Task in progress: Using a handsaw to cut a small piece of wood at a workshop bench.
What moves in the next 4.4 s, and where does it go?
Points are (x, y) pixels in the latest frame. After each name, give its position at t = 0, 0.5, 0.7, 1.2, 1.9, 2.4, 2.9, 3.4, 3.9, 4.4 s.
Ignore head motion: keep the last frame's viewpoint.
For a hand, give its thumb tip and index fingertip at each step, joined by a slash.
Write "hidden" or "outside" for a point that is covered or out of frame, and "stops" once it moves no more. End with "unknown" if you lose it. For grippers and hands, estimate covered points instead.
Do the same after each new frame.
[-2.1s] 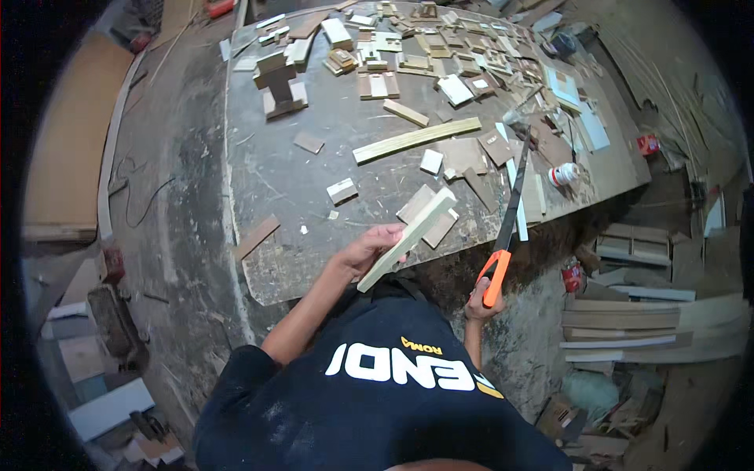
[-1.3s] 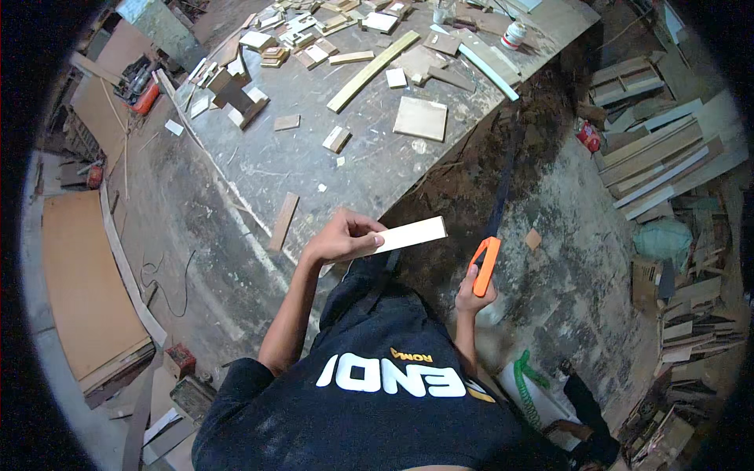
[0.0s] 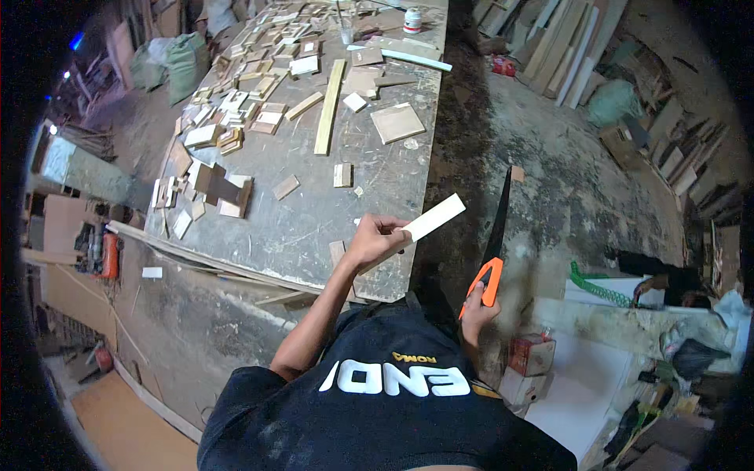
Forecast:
orange-handled handsaw: (496, 246) (478, 288) (474, 291) (462, 279) (492, 253) (484, 258) (446, 261) (432, 262) (424, 260) (426, 264)
short pale wood strip: (412, 232) (411, 251) (421, 255) (413, 252) (403, 259) (406, 256) (415, 255) stops
left hand: (408, 236)/(411, 230) (406, 254)/(404, 249) (406, 255)/(409, 249) (409, 254)/(405, 249) (401, 259)/(395, 253) (405, 257)/(400, 252) (411, 252)/(408, 250) (411, 263)/(413, 251) stops
right hand: (480, 284)/(477, 291) (455, 327)/(467, 333) (452, 328)/(463, 334) (451, 315)/(460, 320) (481, 279)/(487, 284) (470, 291)/(479, 296) (440, 293)/(447, 301) (426, 290)/(435, 297) (418, 285)/(418, 292) (413, 290)/(418, 288)

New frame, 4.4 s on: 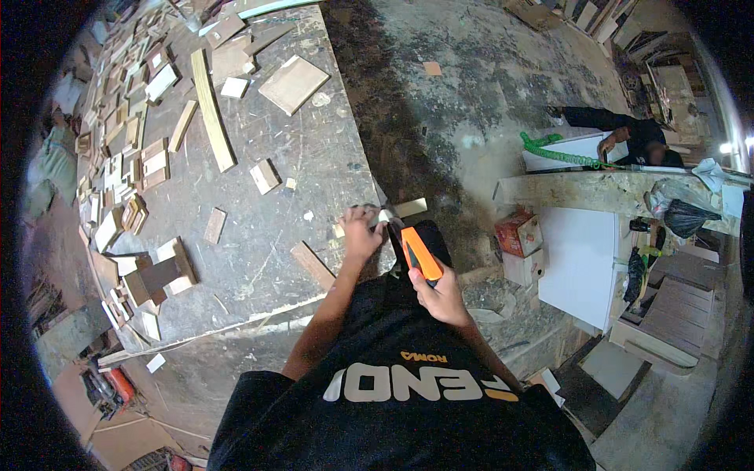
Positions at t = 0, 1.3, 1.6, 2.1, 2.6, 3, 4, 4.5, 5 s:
orange-handled handsaw: (408, 234) (406, 234) (407, 232) (406, 232) (415, 232) (408, 226) (414, 227) (417, 227) (405, 213)
right hand: (410, 270)/(412, 262) (404, 268)/(408, 261) (407, 265)/(410, 259) (406, 267)/(407, 262) (415, 262)/(414, 261) (406, 258)/(407, 255) (413, 251)/(415, 257) (421, 252)/(419, 251) (405, 238)/(406, 238)

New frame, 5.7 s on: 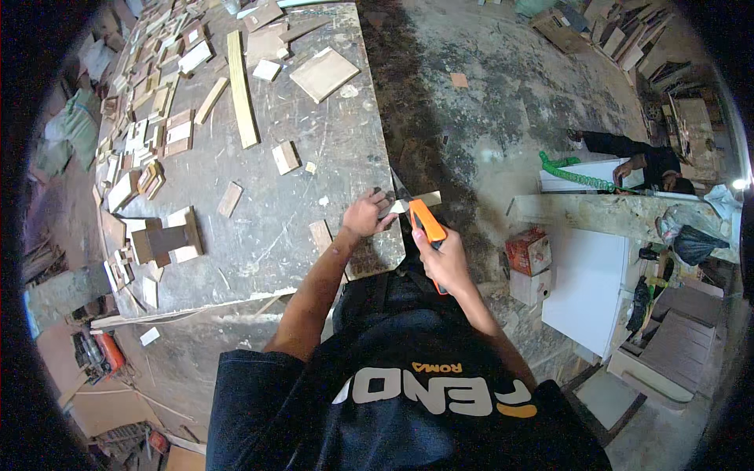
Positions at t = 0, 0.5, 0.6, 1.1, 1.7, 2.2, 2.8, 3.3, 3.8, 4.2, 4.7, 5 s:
left hand: (393, 217)/(388, 203) (394, 216)/(389, 199) (394, 217)/(389, 202) (395, 218)/(389, 203) (394, 215)/(387, 202) (394, 216)/(388, 201) (393, 210)/(389, 203) (392, 205)/(384, 188) (384, 191)/(378, 173) (378, 190)/(367, 172) (374, 190)/(367, 172) (380, 182)/(372, 170)

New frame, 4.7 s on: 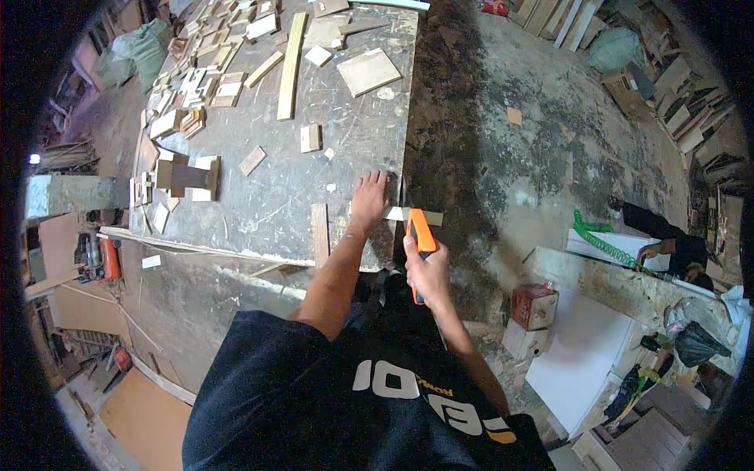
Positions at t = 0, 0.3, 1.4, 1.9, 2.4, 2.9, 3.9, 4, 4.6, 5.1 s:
right hand: (405, 237)/(411, 249) (406, 236)/(409, 251) (402, 237)/(404, 251) (396, 245)/(400, 257) (396, 241)/(401, 248) (395, 250)/(400, 257) (403, 249)/(405, 262) (400, 249)/(402, 265) (401, 247)/(404, 257) (402, 242)/(407, 249)

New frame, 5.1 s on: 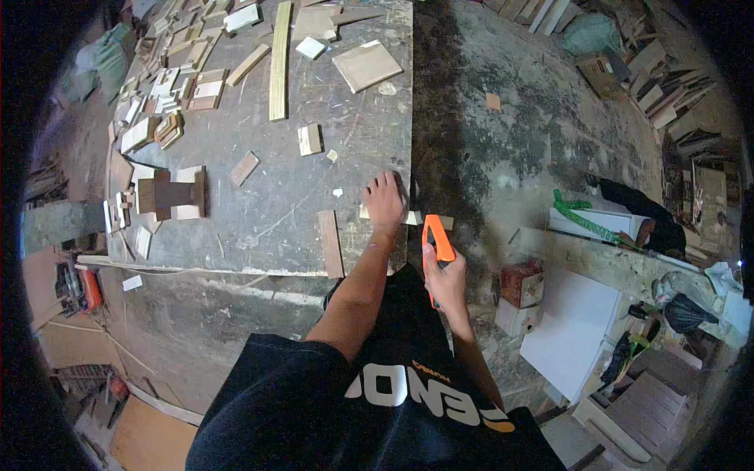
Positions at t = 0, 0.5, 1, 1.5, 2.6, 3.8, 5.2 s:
orange-handled handsaw: (432, 221) (435, 225) (436, 233) (430, 230) (432, 238) (429, 229) (433, 232)
right hand: (424, 246)/(426, 251) (425, 249)/(426, 253) (424, 257)/(426, 264) (421, 258)/(423, 264) (422, 260)/(425, 264) (421, 256)/(424, 264) (422, 260)/(428, 271)

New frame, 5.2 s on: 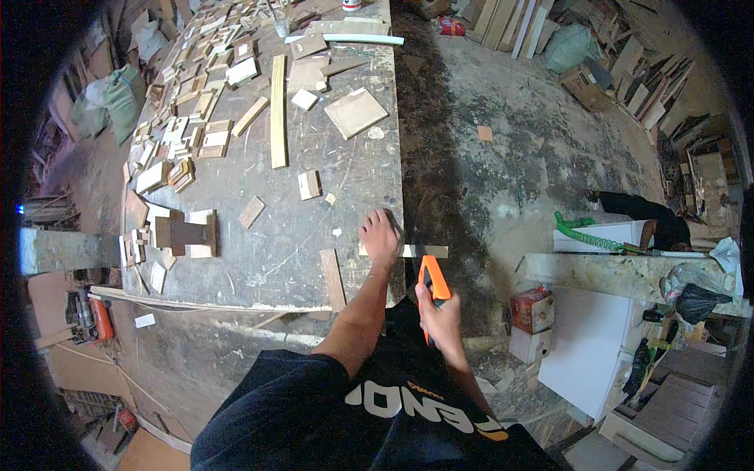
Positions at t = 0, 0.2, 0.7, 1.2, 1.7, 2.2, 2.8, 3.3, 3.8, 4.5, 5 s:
right hand: (419, 287)/(426, 299) (417, 288)/(428, 295) (419, 301)/(430, 302) (414, 278)/(426, 284) (419, 280)/(432, 286) (418, 281)/(429, 289) (418, 290)/(430, 300) (415, 283)/(426, 293) (414, 293)/(425, 302) (412, 293)/(424, 301) (413, 287)/(425, 294)

